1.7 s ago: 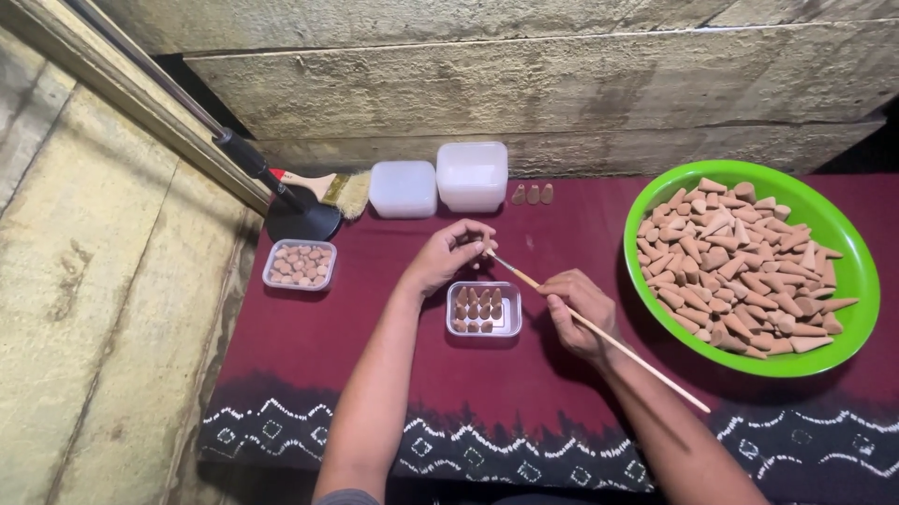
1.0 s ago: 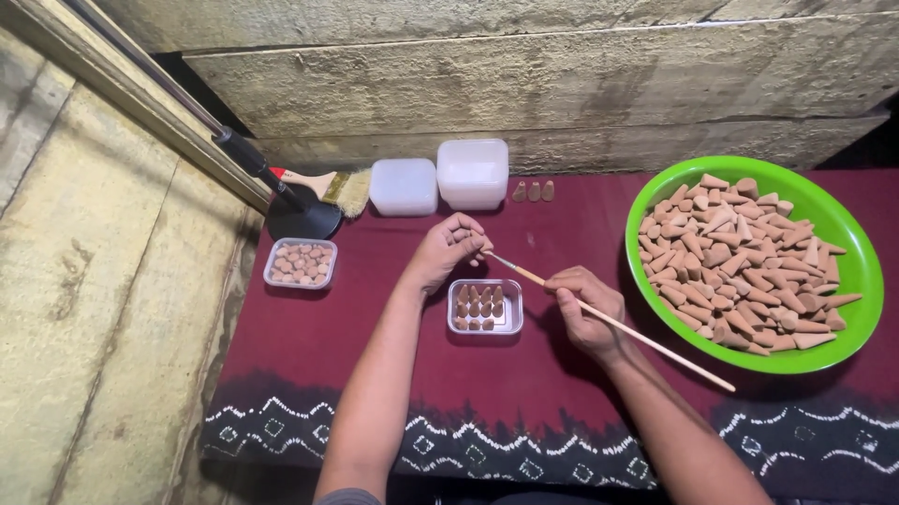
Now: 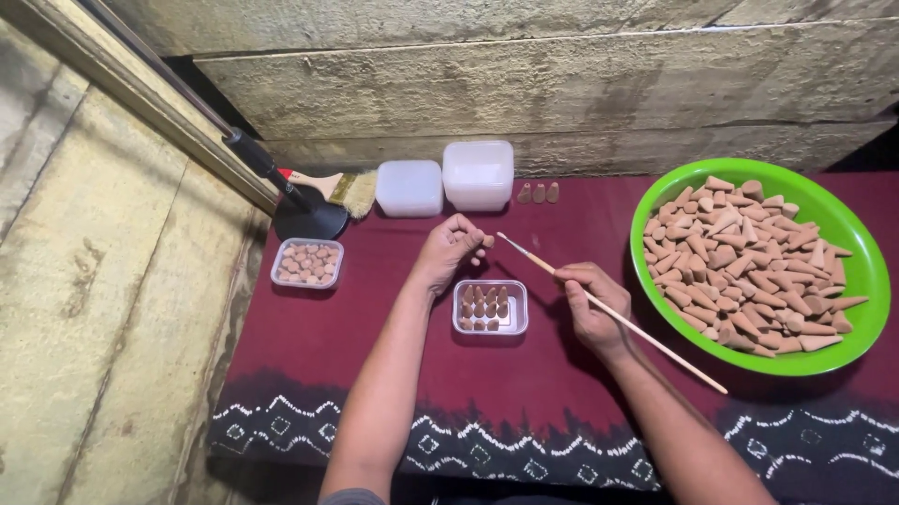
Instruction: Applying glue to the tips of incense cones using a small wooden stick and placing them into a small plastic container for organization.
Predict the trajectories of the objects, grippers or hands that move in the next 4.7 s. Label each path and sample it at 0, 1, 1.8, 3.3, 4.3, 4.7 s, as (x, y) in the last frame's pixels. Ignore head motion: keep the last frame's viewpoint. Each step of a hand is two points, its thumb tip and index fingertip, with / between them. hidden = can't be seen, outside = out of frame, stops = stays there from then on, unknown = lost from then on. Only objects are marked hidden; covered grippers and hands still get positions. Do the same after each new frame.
thin long wooden brush: (612, 313) (599, 320) (611, 282) (597, 286) (601, 273) (603, 273)
small brown incense cone: (487, 240) (482, 237) (484, 228) (484, 229) (507, 282) (510, 310)
left hand: (486, 231)/(478, 234) (484, 236)/(483, 225) (485, 232)/(484, 219) (483, 233)/(486, 223) (503, 278)/(502, 264) (505, 311)/(511, 306)
right hand: (569, 278)/(557, 276) (557, 290)/(548, 281) (550, 247)/(540, 243) (546, 249)/(532, 248) (545, 242)/(531, 242) (545, 241)/(531, 242)

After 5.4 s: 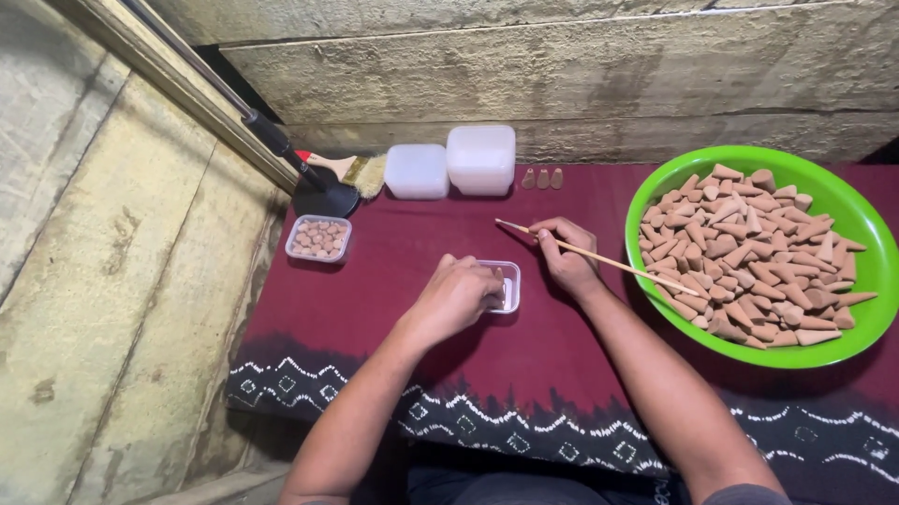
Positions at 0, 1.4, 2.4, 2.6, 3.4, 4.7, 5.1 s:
thin long wooden brush: (596, 257) (878, 314) (813, 285) (778, 286) (768, 307) (713, 280) (756, 282)
left hand: (499, 307)/(498, 307) (607, 283)/(566, 279) (717, 185)/(699, 156) (708, 187)/(691, 158) (672, 247)/(677, 232) (680, 176)/(686, 162) (682, 187)/(704, 158)
right hand: (542, 228)/(531, 227) (769, 310)/(770, 278) (785, 298)/(786, 249) (747, 292)/(758, 247) (740, 266)/(742, 259) (666, 272)/(696, 245) (720, 263)/(746, 249)

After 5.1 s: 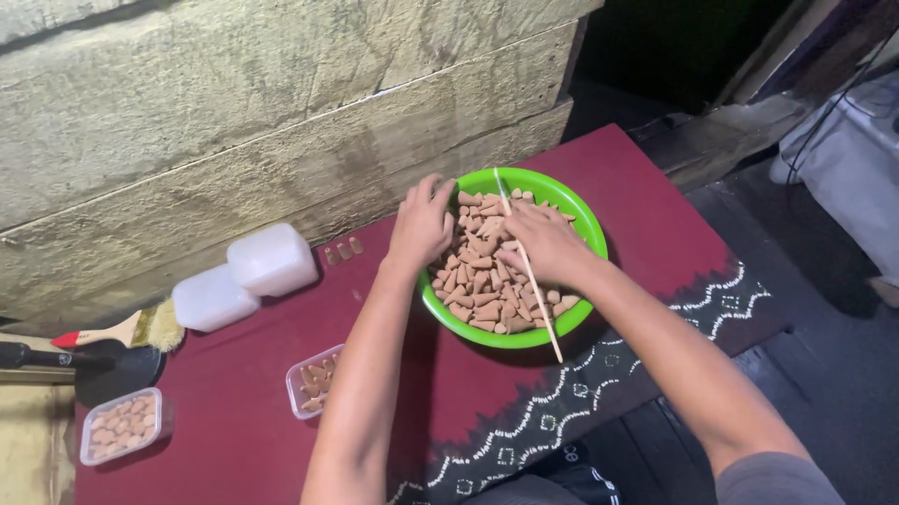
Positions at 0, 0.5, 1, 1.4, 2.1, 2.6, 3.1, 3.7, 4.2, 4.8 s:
thin long wooden brush: (527, 265) (554, 202) (552, 206) (554, 206) (557, 209) (556, 208) (557, 207) (582, 201) (499, 357) (424, 356)
small brown incense cone: hidden hidden hidden hidden hidden hidden hidden (391, 253) (312, 291) (307, 301)
left hand: (445, 213)/(451, 184) (541, 281)/(543, 240) (546, 323)/(554, 277) (496, 244)/(489, 216) (485, 247)/(497, 219) (483, 291)/(479, 269) (482, 298)/(475, 282) (398, 258)/(396, 242) (309, 298)/(305, 283) (307, 307)/(305, 292)
right hand: (497, 262)/(510, 242) (543, 181)/(552, 179) (542, 180)/(548, 181) (544, 184)/(549, 184) (544, 184)/(549, 184) (543, 183)/(548, 185) (546, 182)/(550, 184) (564, 159)/(560, 137) (423, 309)/(416, 298) (373, 333)/(365, 327)

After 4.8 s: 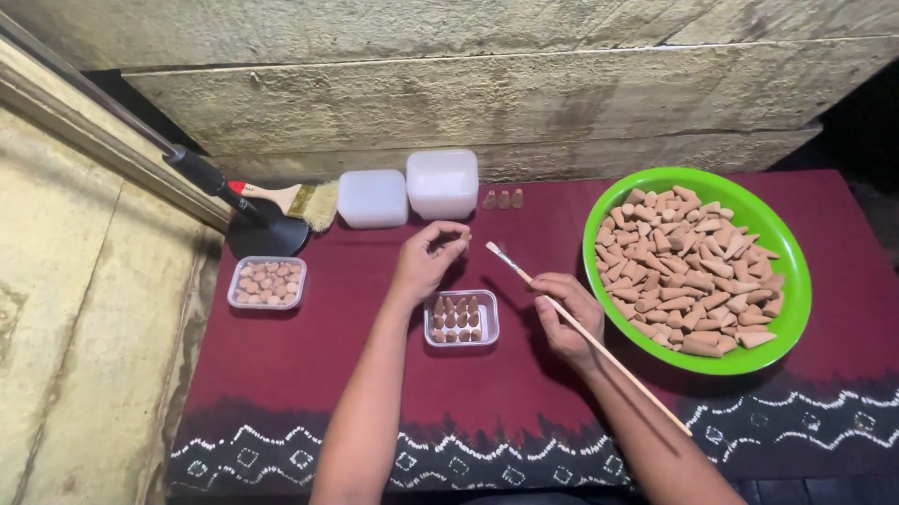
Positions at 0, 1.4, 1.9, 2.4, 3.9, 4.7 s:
thin long wooden brush: (589, 338) (577, 352) (583, 356) (577, 355) (580, 358) (585, 365)
small brown incense cone: (465, 237) (477, 248) (477, 247) (476, 247) (476, 252) (471, 253)
left hand: (464, 243)/(466, 227) (477, 252)/(480, 238) (474, 252)/(479, 239) (475, 251)/(480, 239) (474, 258)/(476, 242) (474, 259)/(477, 243)
right hand: (539, 294)/(532, 285) (529, 307)/(518, 295) (531, 310)/(521, 297) (527, 310)/(516, 298) (535, 314)/(523, 298) (526, 321)/(515, 310)

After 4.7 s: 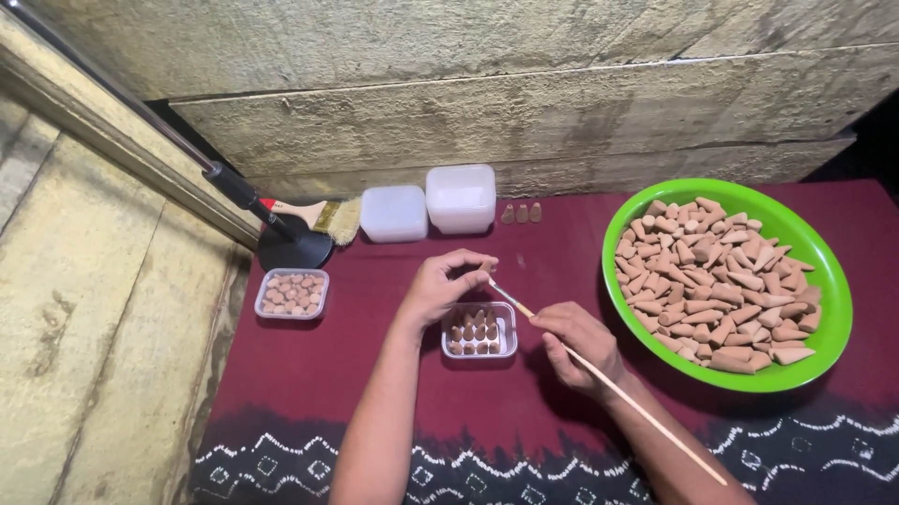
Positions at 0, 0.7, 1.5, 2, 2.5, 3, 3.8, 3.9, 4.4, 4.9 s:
left hand: (491, 274)/(493, 258) (487, 271)/(490, 255) (488, 272)/(491, 255) (488, 274)/(488, 258) (487, 269)/(493, 255) (486, 270)/(491, 253) (490, 273)/(496, 257) (485, 268)/(492, 250) (483, 258)/(487, 252) (481, 256)/(483, 245)

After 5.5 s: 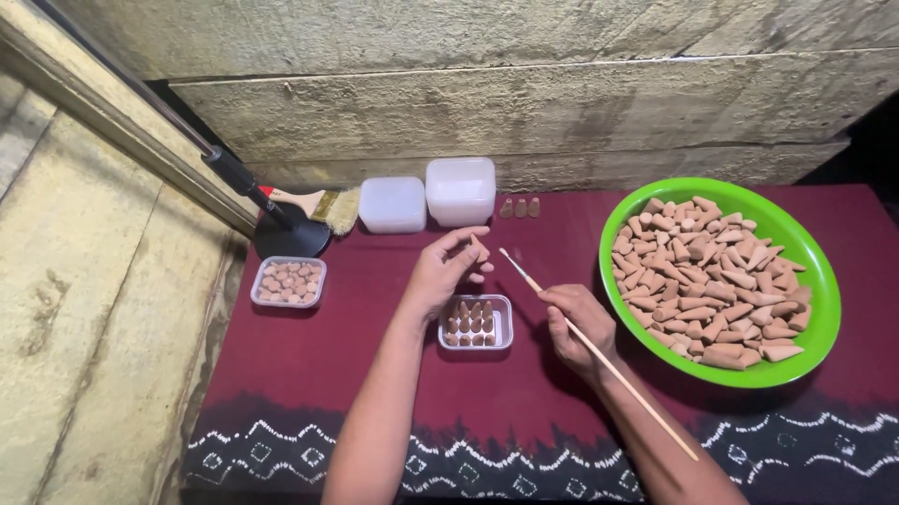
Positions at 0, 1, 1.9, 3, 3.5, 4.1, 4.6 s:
thin long wooden brush: (598, 353) (600, 325) (597, 329) (599, 328) (644, 370) (813, 354) (770, 348)
left hand: (480, 247)/(485, 231) (503, 317)/(507, 304) (502, 319)/(497, 318) (498, 311)/(495, 308) (487, 308)/(486, 307) (622, 277)/(622, 259) (665, 301)/(645, 289)
right hand: (552, 306)/(541, 297) (552, 284)/(542, 280) (549, 288)/(537, 284) (550, 288)/(538, 284) (592, 314)/(575, 305) (795, 316)/(794, 284) (763, 314)/(765, 291)

